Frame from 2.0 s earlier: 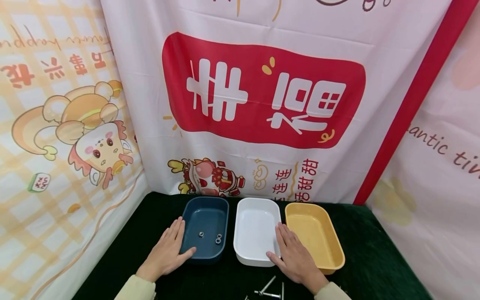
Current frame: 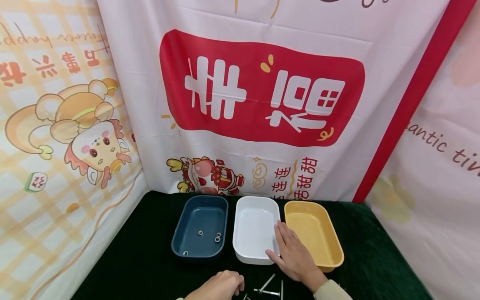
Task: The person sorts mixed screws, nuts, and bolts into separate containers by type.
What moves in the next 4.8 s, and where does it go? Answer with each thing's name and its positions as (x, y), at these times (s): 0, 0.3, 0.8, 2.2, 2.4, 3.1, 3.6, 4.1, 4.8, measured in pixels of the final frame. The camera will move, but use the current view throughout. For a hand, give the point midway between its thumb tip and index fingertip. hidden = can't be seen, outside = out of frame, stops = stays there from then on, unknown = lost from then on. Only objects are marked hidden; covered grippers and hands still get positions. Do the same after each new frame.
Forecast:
small silver screw: hidden hidden (244, 295) (240, 279) (239, 270) (247, 238) (252, 226) (245, 229) (245, 229)
left hand: (239, 298) (240, 299) (241, 299) (232, 283) (231, 274) (240, 240) (248, 228) (249, 221) (247, 247)

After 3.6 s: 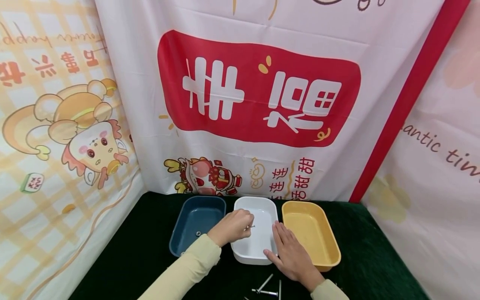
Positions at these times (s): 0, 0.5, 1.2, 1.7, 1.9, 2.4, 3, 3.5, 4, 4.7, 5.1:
small silver screw: hidden hidden hidden hidden hidden hidden hidden hidden (252, 298) (250, 268) (255, 246)
left hand: (246, 228) (247, 222) (246, 247) (242, 278) (241, 288) outside outside outside outside (238, 268) (241, 246)

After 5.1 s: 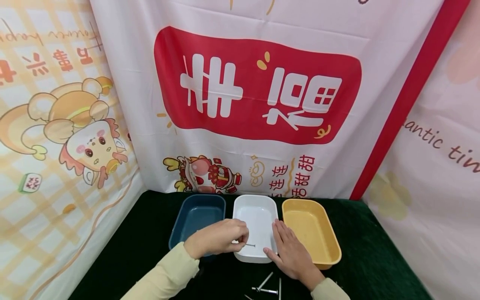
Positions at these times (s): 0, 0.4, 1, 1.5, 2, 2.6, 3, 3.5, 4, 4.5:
small silver screw: (250, 245) (253, 233) (241, 222) stops
left hand: (240, 245) (244, 233) (252, 220) (252, 226) (248, 241) (246, 270) (244, 288) (247, 298) outside (242, 298)

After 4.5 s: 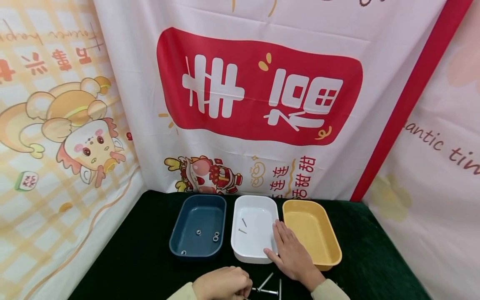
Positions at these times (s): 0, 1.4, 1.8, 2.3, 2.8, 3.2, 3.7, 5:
small silver screw: (247, 298) (256, 228) (259, 219) (245, 227) stops
left hand: (242, 299) (249, 229) (253, 220) (250, 220) (243, 220) (243, 228) (249, 253) (257, 290)

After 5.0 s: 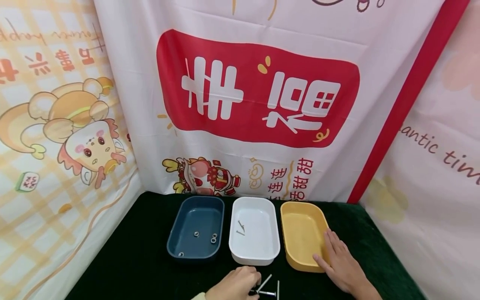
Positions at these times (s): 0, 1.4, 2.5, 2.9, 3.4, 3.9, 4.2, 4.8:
long silver bolt: (264, 283) (265, 277) (286, 246) (294, 238) (299, 236) (298, 249) stops
left hand: (255, 292) (254, 278) (275, 246) (282, 239) (289, 236) (291, 234) (282, 237) (265, 261)

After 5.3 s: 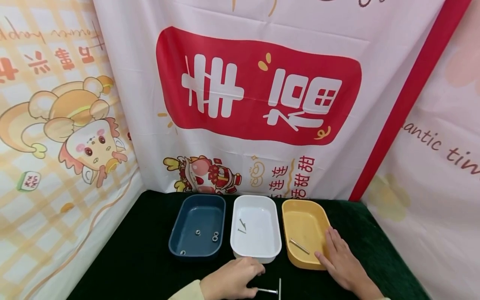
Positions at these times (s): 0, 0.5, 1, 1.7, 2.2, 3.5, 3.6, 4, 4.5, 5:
long silver bolt: (265, 291) (265, 291) (265, 290) (259, 294) (258, 295) (300, 231) (302, 229) (302, 222) (294, 218) (294, 218)
left hand: (258, 282) (252, 288) (250, 290) (250, 294) (253, 295) (284, 234) (287, 232) (290, 226) (289, 215) (288, 211)

